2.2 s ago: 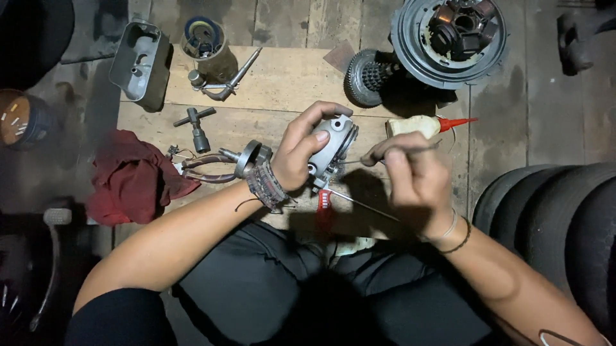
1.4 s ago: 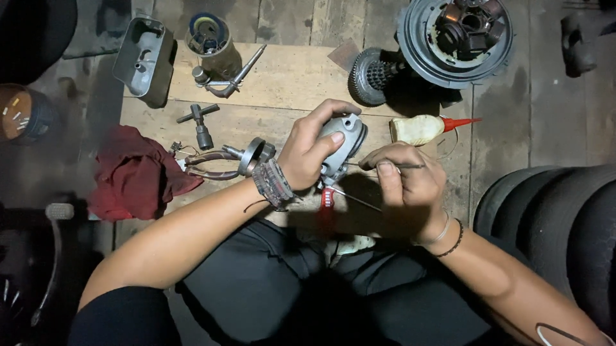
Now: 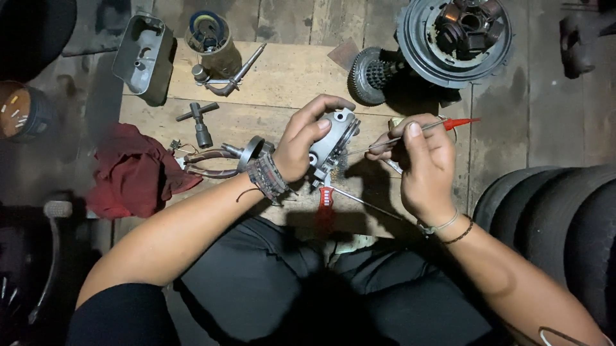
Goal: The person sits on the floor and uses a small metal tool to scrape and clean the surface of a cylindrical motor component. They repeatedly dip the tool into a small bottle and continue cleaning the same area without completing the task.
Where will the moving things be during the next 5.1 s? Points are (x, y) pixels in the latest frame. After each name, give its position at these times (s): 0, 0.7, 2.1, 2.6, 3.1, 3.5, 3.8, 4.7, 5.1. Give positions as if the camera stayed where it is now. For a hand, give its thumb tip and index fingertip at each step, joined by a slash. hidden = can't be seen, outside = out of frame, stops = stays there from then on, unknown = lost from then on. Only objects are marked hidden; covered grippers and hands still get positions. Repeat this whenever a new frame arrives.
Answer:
gray metal motor component: (333, 143) (339, 144) (339, 149) (379, 149) (357, 150) (354, 142) (348, 133) stops
thin metal scraping tool: (398, 138) (455, 145) (459, 147) (442, 129) (462, 144) (445, 125) (453, 127) (447, 118) (440, 136)
left hand: (326, 122)/(352, 102) (344, 123)/(357, 117) (339, 121)/(348, 115) (384, 123)/(387, 117) (360, 123)/(366, 118) (356, 116)/(363, 112) (347, 102)/(356, 96) (346, 101)/(354, 93) (346, 104)/(353, 98)
right hand: (417, 125)/(401, 132) (460, 131)/(455, 144) (470, 135)/(468, 146) (452, 118)/(445, 126) (467, 134)/(463, 139) (454, 115)/(444, 114) (459, 120)/(444, 113) (454, 112)/(440, 108) (438, 136)/(439, 139)

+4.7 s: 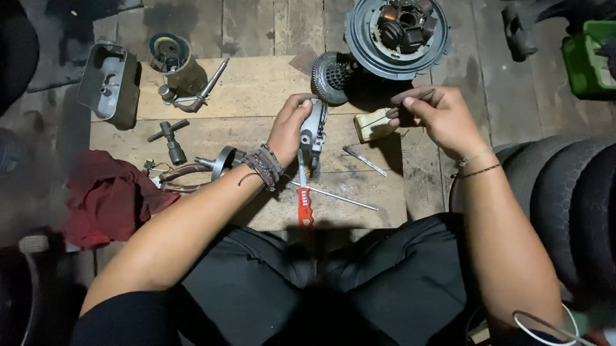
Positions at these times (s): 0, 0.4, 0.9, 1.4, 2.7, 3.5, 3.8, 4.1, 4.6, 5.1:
thin metal scraping tool: (400, 106) (403, 125) (413, 112) (392, 111) (360, 133) (369, 130) (359, 136) (354, 137) (375, 121) (380, 118)
left hand: (307, 101)/(315, 94) (308, 105)/(315, 98) (309, 104)/(317, 97) (312, 107)/(319, 88) (319, 121)/(336, 97) (311, 114)/(325, 96) (316, 117)/(331, 98) (315, 118)/(331, 97) (306, 107)/(326, 93) (313, 112)/(334, 97)
right hand: (406, 100)/(394, 98) (400, 126)/(403, 128) (421, 102)/(414, 102) (408, 90)/(398, 100) (357, 126)/(344, 132) (377, 120)/(363, 130) (364, 129)/(354, 132) (355, 131)/(347, 134) (381, 112)/(364, 123) (381, 109)/(360, 118)

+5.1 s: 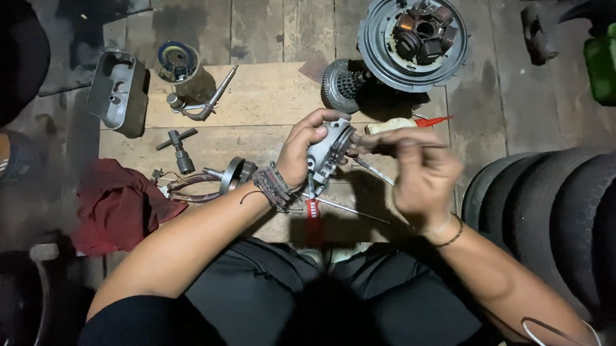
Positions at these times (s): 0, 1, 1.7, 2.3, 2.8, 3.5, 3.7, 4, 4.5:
thin metal scraping tool: (398, 145) (370, 162) (382, 148) (384, 142) (400, 132) (431, 125) (426, 138) (415, 132) (409, 124)
left hand: (325, 131)/(347, 114) (331, 143)/(355, 123) (327, 132)/(350, 118) (327, 134)/(351, 119) (325, 134)/(350, 118) (319, 124)/(331, 112) stops
right hand: (400, 137)/(376, 144) (366, 158)/(357, 159) (378, 142)/(369, 147) (384, 136)/(374, 141) (417, 120)/(398, 128) (432, 122)/(430, 132) (425, 141)/(425, 141) (417, 124)/(410, 129) (412, 117)/(403, 111)

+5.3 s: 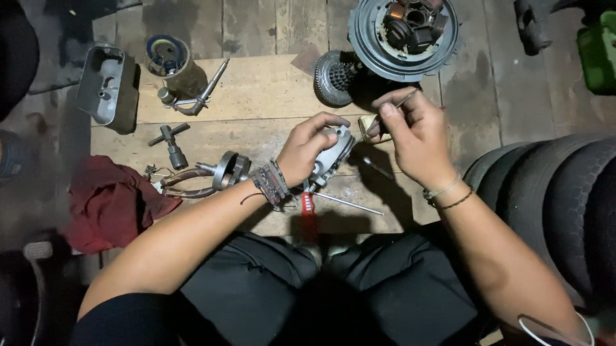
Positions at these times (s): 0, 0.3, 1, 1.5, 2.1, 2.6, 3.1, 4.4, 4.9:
gray metal motor component: (331, 155) (331, 154) (333, 155) (329, 155) (327, 151) (325, 148) (323, 139) (333, 149) (334, 147)
thin metal scraping tool: (385, 116) (385, 115) (396, 108) (387, 114) (360, 139) (378, 132) (363, 146) (378, 131) (384, 131)
left hand: (334, 136)/(348, 121) (334, 135)/(348, 120) (332, 139)/(350, 121) (327, 135)/(343, 125) (328, 128)/(344, 116) (322, 123)/(339, 109) (316, 126)/(338, 98) (326, 140)/(349, 109) (326, 136)/(352, 106)
right hand: (388, 104)/(379, 101) (385, 105)/(378, 102) (408, 91)/(397, 90) (403, 95)/(394, 90) (352, 135)/(347, 130) (387, 117)/(376, 115) (363, 139)/(354, 133) (382, 118)/(372, 108) (384, 121)/(376, 106)

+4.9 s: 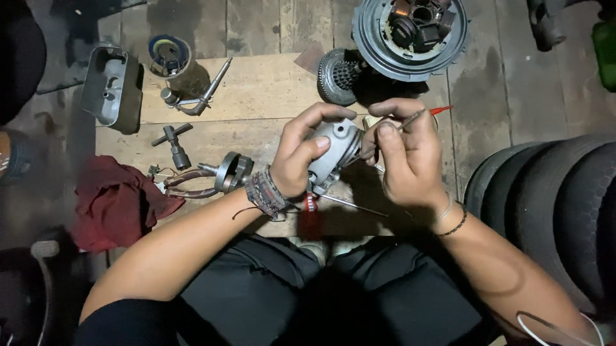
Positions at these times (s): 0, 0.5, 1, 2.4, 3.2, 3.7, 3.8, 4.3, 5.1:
gray metal motor component: (335, 152) (331, 146) (298, 122) (308, 132) (320, 143) (323, 147) (322, 146) (343, 116) (306, 139)
thin metal scraping tool: (387, 135) (374, 141) (374, 130) (366, 141) (361, 156) (367, 159) (369, 157) (379, 133) (347, 143)
left hand: (327, 141)/(354, 110) (323, 132)/(348, 103) (276, 111)/(303, 70) (285, 124)/(308, 78) (295, 137)/(324, 90) (300, 133)/(329, 90) (302, 132)/(329, 91) (326, 99)/(345, 67) (277, 142)/(275, 117)
right hand: (387, 125)/(380, 109) (398, 113)/(389, 104) (399, 107)/(387, 103) (375, 124)/(366, 125) (368, 137)/(358, 133) (379, 142)/(368, 137) (382, 139)/(371, 141) (394, 115)/(382, 112) (354, 113)/(346, 107)

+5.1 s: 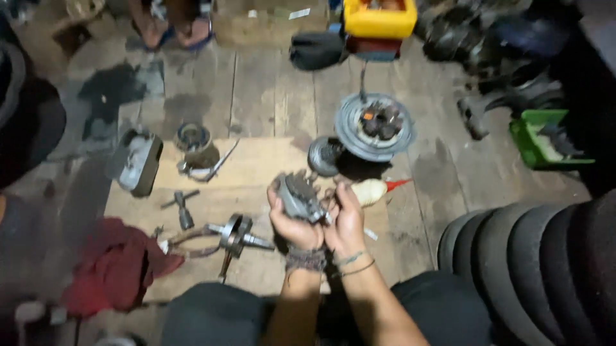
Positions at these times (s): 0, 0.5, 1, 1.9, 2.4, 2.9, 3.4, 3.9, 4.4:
gray metal motor component: (300, 197) (297, 196) (311, 193) stops
thin metal scraping tool: (333, 200) (327, 198) (341, 197) (357, 179) (337, 185) (340, 180) (333, 189) (335, 183) (348, 180)
left hand: (278, 198)/(276, 180) (280, 200)/(275, 170) (299, 192)/(290, 166) (288, 186)/(293, 169) (295, 185)/(295, 167) (306, 184)/(301, 172) (295, 184)/(292, 171) (305, 184)/(296, 171) (301, 184)/(295, 172)
right hand: (338, 177)/(332, 173) (334, 181)/(327, 178) (348, 179)/(342, 183) (350, 176)/(348, 178) (333, 180)/(328, 178) (333, 180)/(328, 181) (327, 184)/(323, 183) (330, 180)/(325, 181) (339, 179)/(337, 185)

